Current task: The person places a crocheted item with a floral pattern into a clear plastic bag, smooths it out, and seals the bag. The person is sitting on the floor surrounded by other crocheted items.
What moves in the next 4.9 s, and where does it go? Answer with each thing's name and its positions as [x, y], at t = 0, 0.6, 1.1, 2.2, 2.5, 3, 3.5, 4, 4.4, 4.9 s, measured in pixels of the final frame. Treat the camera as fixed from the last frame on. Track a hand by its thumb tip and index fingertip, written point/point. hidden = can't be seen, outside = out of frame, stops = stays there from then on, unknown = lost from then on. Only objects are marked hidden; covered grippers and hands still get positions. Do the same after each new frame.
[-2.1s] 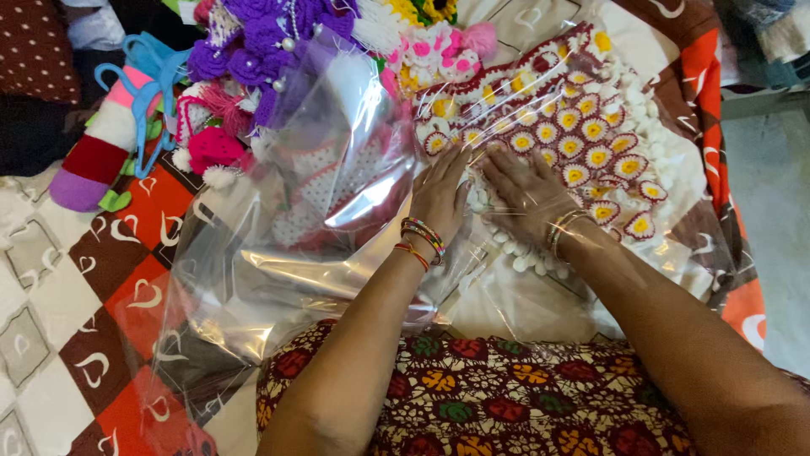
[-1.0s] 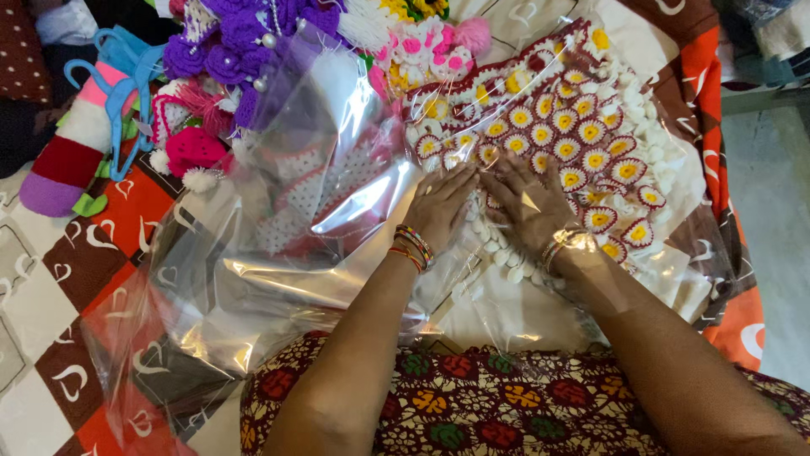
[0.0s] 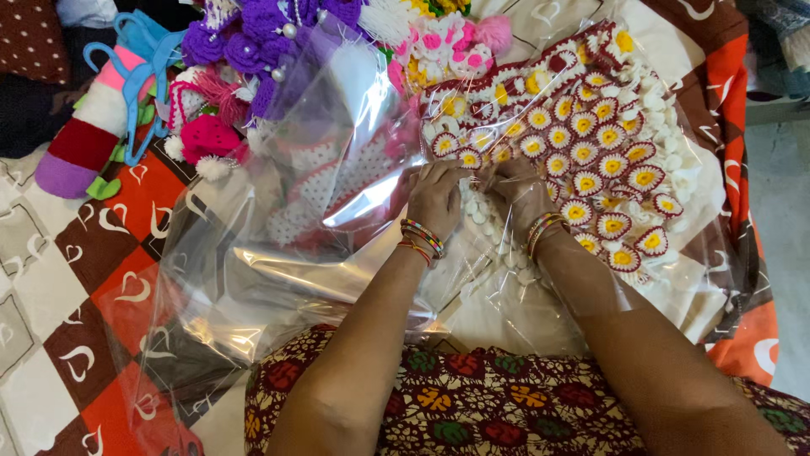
maroon, white and yellow floral crochet piece: [564, 144] [565, 143] [564, 145] [562, 149] [555, 144] [565, 148] [563, 145] [559, 148] [552, 161] [561, 156]
clear plastic bag: [576, 193] [575, 191] [574, 192] [572, 195] [570, 192] [576, 196] [575, 194] [571, 197] [562, 207] [569, 207]
left hand: [454, 188]/[468, 174] [453, 190]/[467, 176] [461, 200]/[474, 191] [467, 192]/[474, 159] [483, 194]/[493, 159] [474, 185]/[478, 152] [476, 192]/[479, 157] [475, 197]/[479, 158] [492, 210]/[496, 169] [562, 267]/[560, 211]
right hand: [487, 192]/[480, 177] [481, 193]/[481, 184] [481, 196]/[490, 179] [537, 225]/[534, 185] [527, 223]/[530, 176] [497, 207]/[492, 169] [494, 204]/[496, 157] [490, 207]/[491, 166] [547, 237]/[553, 188] [578, 235]/[599, 185]

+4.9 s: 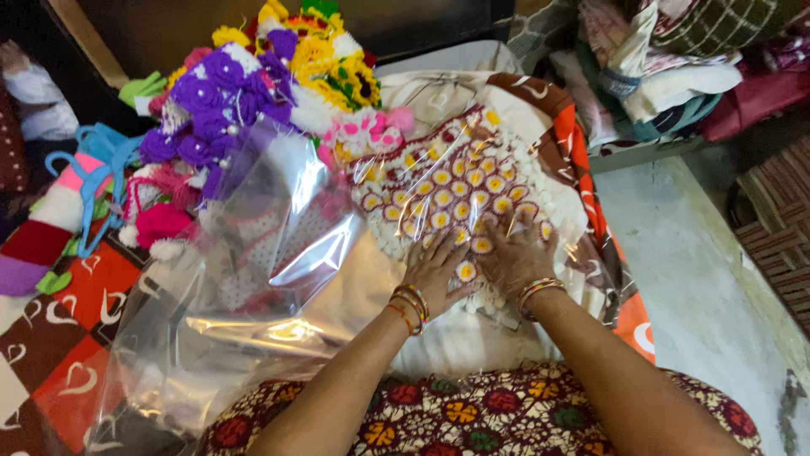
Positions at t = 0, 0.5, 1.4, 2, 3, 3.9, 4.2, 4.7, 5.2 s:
left hand: [473, 289]/[463, 242] [462, 284]/[457, 238] [452, 277]/[445, 234] [443, 266]/[434, 227] [441, 265]/[432, 226] [441, 264]/[427, 224] [449, 263]/[439, 224] [452, 263]/[445, 226] [514, 306]/[527, 292]
right hand: [478, 260]/[487, 217] [482, 242]/[490, 208] [489, 233]/[503, 196] [459, 207]/[461, 175] [466, 186]/[476, 155] [519, 258]/[538, 218] [507, 252]/[505, 223] [510, 245]/[505, 235] [506, 240]/[515, 232]

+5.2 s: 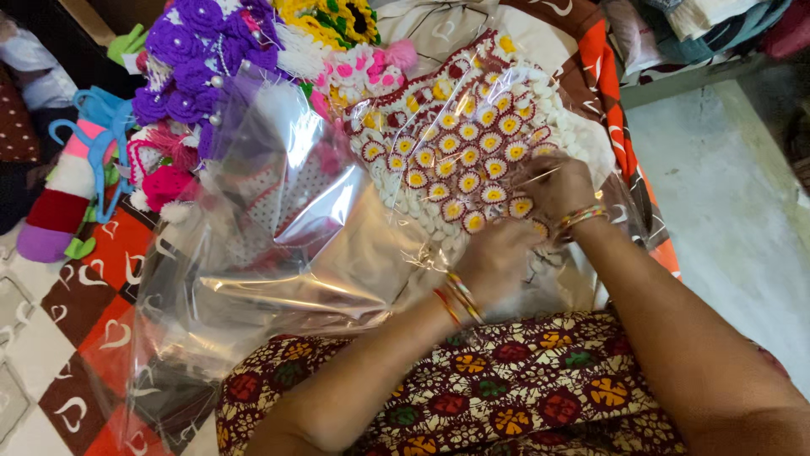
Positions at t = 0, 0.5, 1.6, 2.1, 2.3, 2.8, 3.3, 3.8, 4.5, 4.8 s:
maroon, white and yellow floral crochet piece: [462, 146] [465, 150] [459, 149] [463, 147] [459, 145] [465, 143] [452, 162] [474, 143] [474, 152] [475, 133]
clear plastic bag: [481, 181] [482, 187] [476, 185] [481, 184] [479, 182] [483, 178] [472, 198] [486, 184] [486, 196] [488, 173]
left hand: [525, 255]/[540, 239] [556, 245]/[550, 210] [513, 179]/[505, 185] [567, 247]/[532, 195] [576, 257]/[543, 198] [510, 175]/[528, 165] [430, 195]/[407, 164] [429, 177]/[411, 143] [460, 213]/[452, 173] [414, 249]/[428, 208]
right hand: [518, 185]/[528, 176] [528, 167]/[537, 163] [536, 164]/[540, 160] [537, 164]/[550, 158] [538, 170]/[531, 161] [536, 191]/[521, 176] [493, 220]/[498, 174] [485, 211]/[498, 175] [496, 225]/[506, 179] [555, 246]/[553, 224]

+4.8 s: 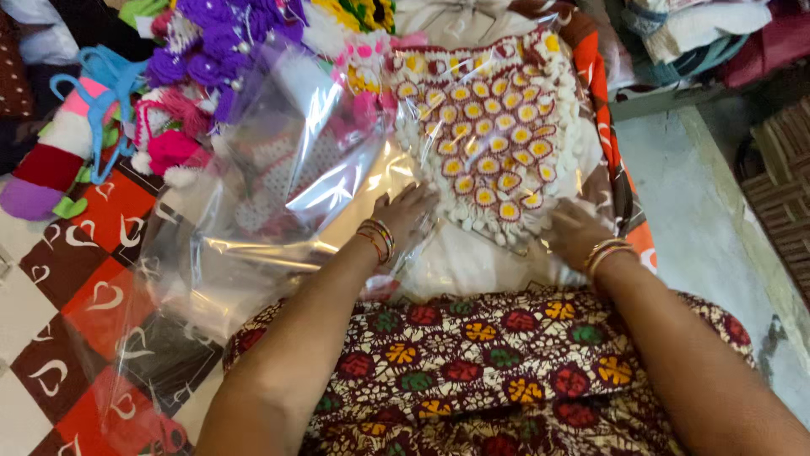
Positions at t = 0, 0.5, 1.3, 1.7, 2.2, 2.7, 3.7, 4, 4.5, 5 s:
left hand: [422, 234]/[438, 196] [436, 212]/[452, 192] [492, 224]/[489, 216] [496, 235]/[492, 227] [498, 247]/[502, 234] [495, 251]/[498, 240] [523, 195]/[530, 161] [529, 229]/[530, 185] [523, 187]/[522, 154] [499, 182]/[481, 149]
right hand: [553, 240]/[551, 220] [602, 181]/[578, 182] [545, 233]/[533, 209] [543, 237]/[525, 215] [514, 246]/[510, 201] [508, 252]/[510, 198] [610, 191]/[595, 184] [582, 165]/[596, 158] [593, 157]/[592, 160] [546, 156]/[554, 146]

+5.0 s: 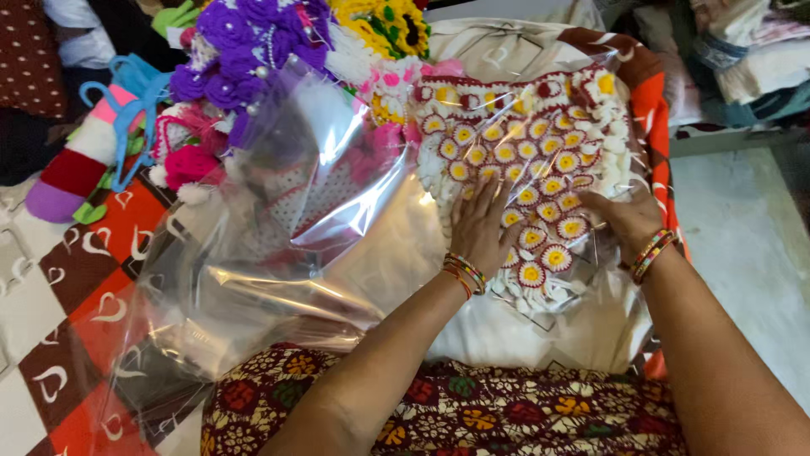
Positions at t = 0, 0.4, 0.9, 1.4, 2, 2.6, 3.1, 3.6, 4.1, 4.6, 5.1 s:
maroon, white and yellow floral crochet piece: [525, 167] [573, 145] [536, 190] [495, 184] [500, 174] [507, 187] [476, 184] [468, 171] [478, 173] [485, 175] [486, 175]
clear plastic bag: [529, 209] [580, 176] [543, 225] [509, 224] [511, 212] [521, 219] [489, 219] [482, 209] [495, 212] [489, 215] [502, 218]
left hand: [526, 224]/[509, 183] [571, 197]/[552, 156] [462, 147]/[486, 134] [386, 118]/[402, 107] [408, 193]/[408, 148] [500, 292]/[500, 278] [478, 302]/[492, 281] [488, 300]/[497, 289] [476, 310]/[489, 299] [458, 284]/[446, 273] [417, 212]/[394, 203]
right hand: [585, 198]/[596, 185] [626, 137]/[654, 84] [464, 232]/[453, 167] [486, 213]/[514, 166] [532, 325]/[529, 308] [552, 323]/[543, 304] [466, 226]/[467, 202] [441, 200]/[441, 194] [445, 209]/[433, 199] [438, 198]/[444, 193] [432, 216]/[421, 205]

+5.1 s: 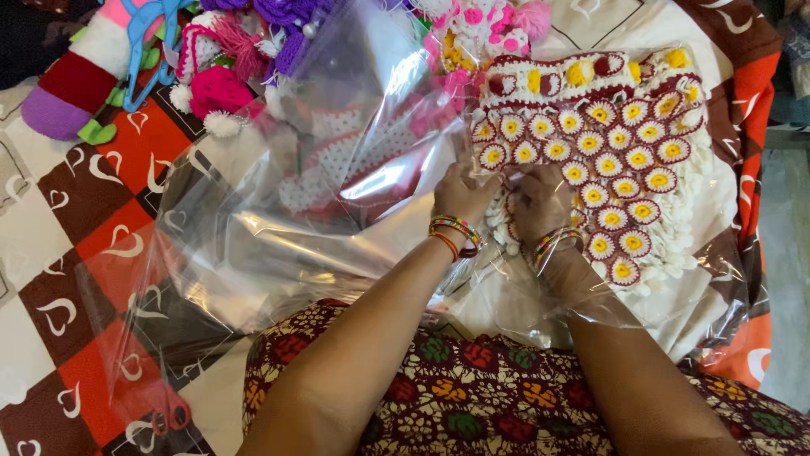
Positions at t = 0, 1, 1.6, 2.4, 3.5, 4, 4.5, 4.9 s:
maroon, white and yellow floral crochet piece: [589, 152] [589, 150] [590, 158] [598, 164] [586, 168] [580, 171] [568, 174] [568, 173]
clear plastic bag: [597, 200] [596, 199] [598, 207] [600, 213] [593, 217] [589, 219] [582, 216] [581, 215]
left hand: [498, 181]/[468, 168] [485, 181]/[463, 162] [497, 180]/[474, 156] [476, 144]/[481, 147] [477, 142]/[478, 141] stops
right hand: [520, 188]/[511, 174] [522, 184]/[524, 178] [521, 184]/[521, 176] [483, 202]/[484, 146] [475, 194]/[516, 132] [504, 180]/[553, 129] [579, 159]/[625, 129] [580, 152]/[633, 109]

